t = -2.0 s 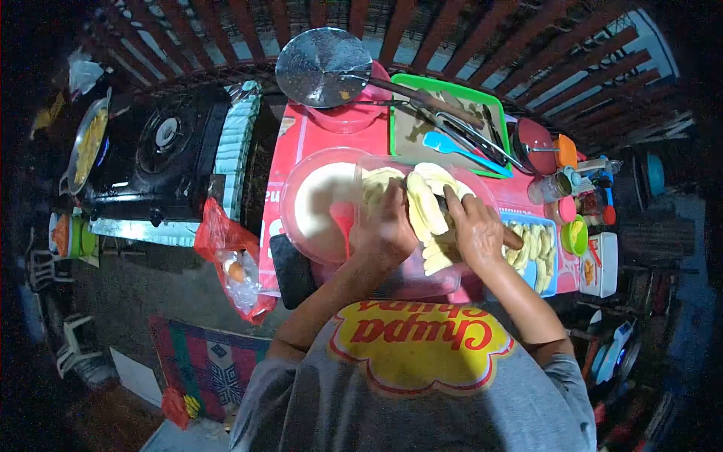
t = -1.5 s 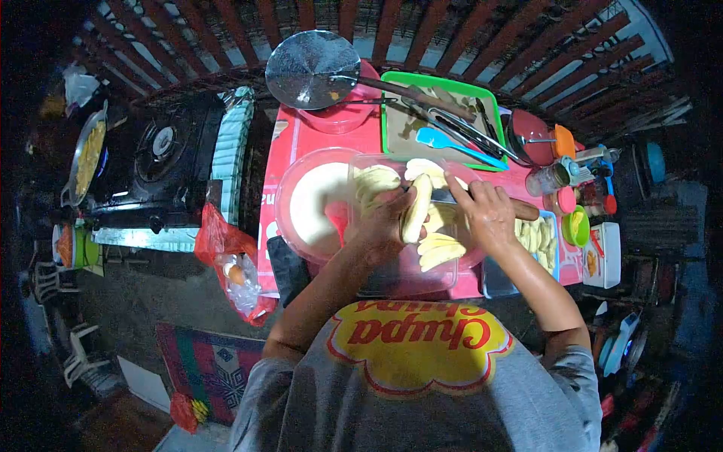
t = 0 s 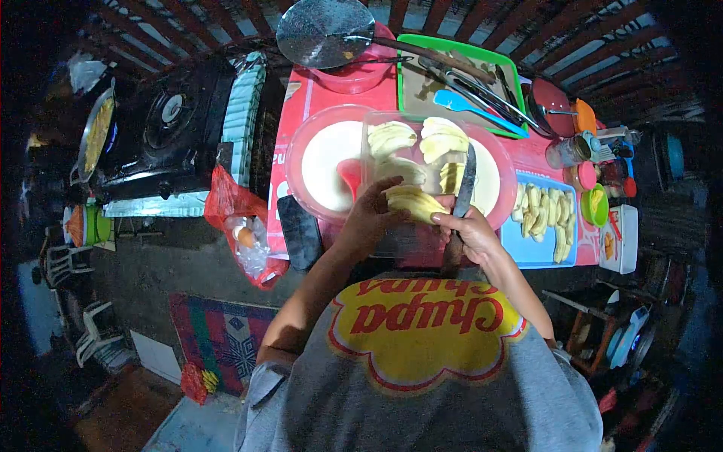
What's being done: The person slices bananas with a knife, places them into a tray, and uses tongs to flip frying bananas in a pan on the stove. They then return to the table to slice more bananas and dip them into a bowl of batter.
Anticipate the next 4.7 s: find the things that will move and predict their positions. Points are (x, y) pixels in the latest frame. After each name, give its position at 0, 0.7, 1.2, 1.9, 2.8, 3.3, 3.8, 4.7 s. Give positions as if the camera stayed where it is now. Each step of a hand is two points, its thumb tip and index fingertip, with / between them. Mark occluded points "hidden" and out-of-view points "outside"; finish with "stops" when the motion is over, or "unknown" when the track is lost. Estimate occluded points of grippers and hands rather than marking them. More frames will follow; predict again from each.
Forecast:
knife with wooden handle: (462, 203) (439, 198) (435, 204) (562, 246) (575, 267) (538, 209) (477, 200) (432, 192)
peeled banana cut into a fan: (415, 203) (404, 220) (410, 223) stops
peeled banana: hidden hidden hidden (561, 236) (562, 249) (458, 210) (406, 170) (393, 153)
left hand: (408, 208)/(402, 181) (394, 227)/(387, 201) (386, 232)/(392, 204) (426, 203)/(426, 187) (510, 227)/(513, 231) (471, 170)/(489, 178) (381, 133)/(408, 127) (367, 118)/(383, 116)
right hand: (435, 215)/(434, 204) (420, 223)/(425, 212) (443, 223)/(443, 207) (558, 252)/(565, 256) (568, 253)/(562, 256) (506, 222)/(506, 206) (442, 224)/(445, 208) (442, 219)/(443, 205)

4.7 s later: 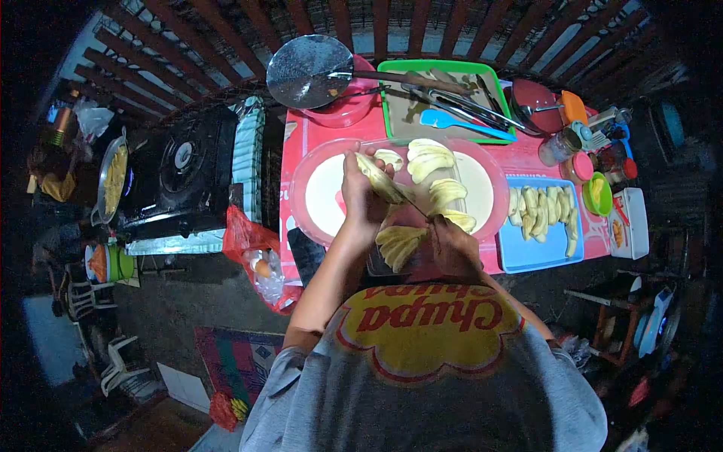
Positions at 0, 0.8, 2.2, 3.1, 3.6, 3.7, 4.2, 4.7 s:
knife with wooden handle: (420, 210) (419, 205) hidden hidden (441, 223) (433, 220) (424, 212) (425, 204)
peeled banana: (380, 180) (393, 183) (406, 193) (403, 195) (378, 177) (384, 176) (390, 178) (406, 186)
left hand: (349, 152)/(364, 148) (362, 153)/(378, 150) (374, 165)/(389, 159) (377, 171)/(386, 161) (337, 156)/(356, 146) (343, 153)/(362, 144) (349, 152)/(366, 147) (368, 158)/(383, 152)
right hand: (432, 234)/(433, 220) (431, 227)/(427, 212) (435, 213)/(427, 202) (425, 206)/(417, 191) (450, 231)/(447, 220) (445, 228)/(442, 218) stops

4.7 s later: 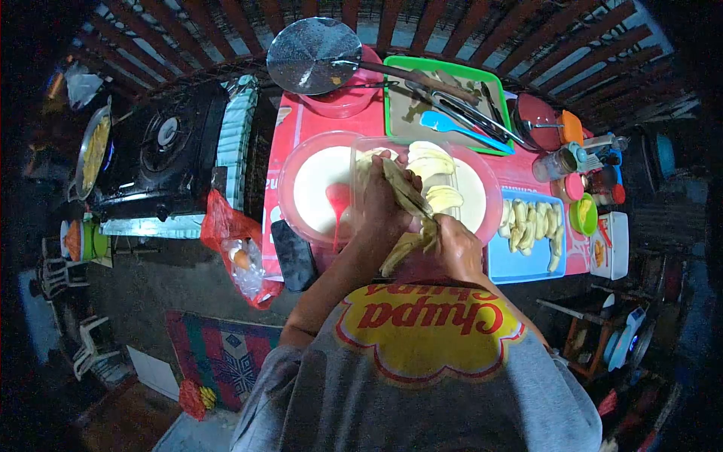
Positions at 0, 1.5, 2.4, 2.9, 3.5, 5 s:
knife with wooden handle: (425, 211) hidden hidden (420, 206) (418, 207) (407, 206)
peeled banana: (407, 190) (405, 193) (399, 181) (384, 170) (389, 173) (385, 180)
left hand: (371, 157)/(387, 153) (377, 162)/(392, 158) (360, 157)/(375, 150) (343, 146)/(361, 137) (351, 146)/(372, 142) (352, 154)/(368, 145)
right hand: (444, 237)/(442, 223) (432, 218)/(425, 205) (433, 210)/(431, 195) (439, 229)/(439, 219) (432, 226)/(432, 215) (420, 222)/(420, 214)

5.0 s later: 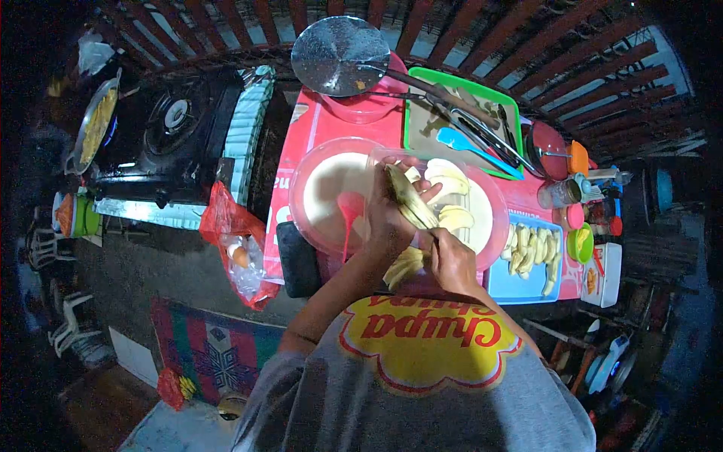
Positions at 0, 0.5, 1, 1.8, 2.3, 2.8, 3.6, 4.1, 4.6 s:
knife with wooden handle: (425, 225) (425, 230) (428, 231) hidden hidden (479, 229) (481, 219) (465, 221) (457, 229)
peeled banana: (410, 198) (410, 200) (412, 201) (415, 204) (413, 202) (417, 201) (440, 228) (429, 212) (415, 225)
left hand: (380, 168)/(398, 160) (380, 172)/(398, 166) (381, 169)/(396, 170) (383, 177)/(398, 173) (381, 174)/(397, 170) (393, 178)/(411, 174) (442, 222)/(439, 207) (419, 203)/(413, 187) (403, 221)/(401, 199)
right hand: (435, 241)/(436, 234) (430, 243)/(436, 237) (435, 245)/(438, 238) (434, 233)/(432, 219) (431, 228)/(427, 212) (449, 221)/(447, 192) (455, 232)/(451, 228) (449, 224)/(447, 223) (437, 235)/(436, 234)

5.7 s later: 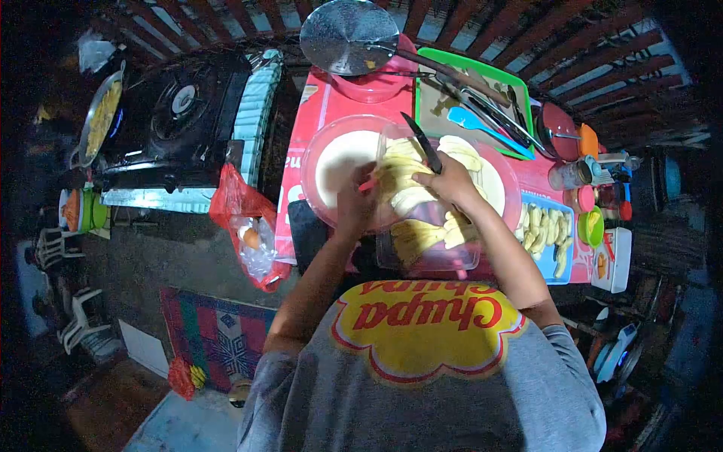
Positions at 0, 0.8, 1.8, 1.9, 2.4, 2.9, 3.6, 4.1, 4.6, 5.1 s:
knife with wooden handle: (428, 153) (529, 235) (520, 242) (520, 242) (520, 242) (520, 242) (520, 242) (520, 242) (520, 242) hidden
metal tongs with black tips: (495, 115) (495, 115) (495, 115) (495, 115) (495, 115) (495, 115) (497, 116) (498, 119) (518, 119) (600, 133)
black cloth: (364, 258) (364, 258) (382, 273) (387, 277) (375, 261) (372, 276) (386, 267) (389, 267) (375, 272) (375, 272)
left hand: (378, 182)/(372, 164) (363, 186)/(362, 168) (365, 281)/(363, 266) (365, 274)/(364, 259) (368, 283)/(365, 264) (356, 251)/(359, 250) (372, 254)/(360, 250) (371, 266)/(358, 255) (336, 306)/(326, 301) (296, 352)/(295, 352)
right hand: (416, 178)/(431, 166) (524, 251)/(533, 242) (471, 295)/(457, 288) (441, 291)/(431, 287) (382, 273)/(379, 265) (384, 300)/(383, 282) (512, 127)/(512, 127) (516, 135)/(516, 127) (539, 131)/(544, 131) (617, 155)/(612, 138)

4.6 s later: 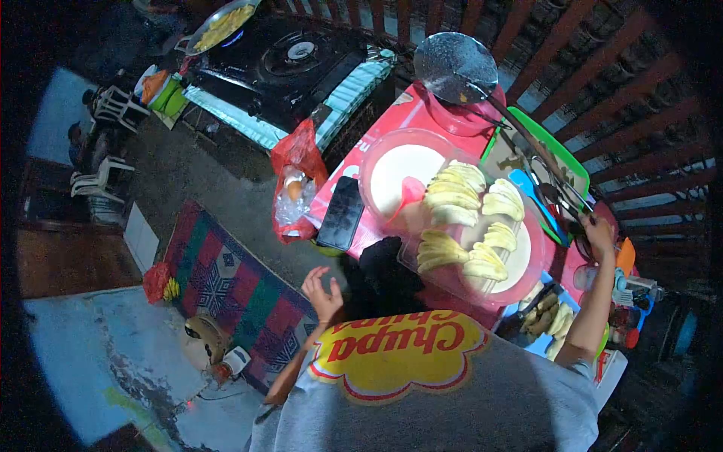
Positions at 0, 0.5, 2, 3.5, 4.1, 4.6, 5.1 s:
metal tongs with black tips: (567, 198) (633, 229) (227, 30) (238, 11) (242, 6) (229, 13) (220, 19)
battered banana fritter: hidden hidden (217, 26) (227, 16) (225, 11) (212, 17) (212, 17)
left hand: (333, 280)/(326, 271) (271, 311)/(271, 311) (188, 232)/(188, 236) (190, 209)/(191, 212) (193, 206)/(194, 209) (191, 209)/(192, 212) (187, 207)/(189, 212)
right hand: (581, 216)/(587, 219) (643, 257)/(644, 242) (229, 28)/(232, 14) (242, 9)/(237, 2) (242, 4)/outside (227, 16)/(234, 3) (225, 19)/(219, 11)

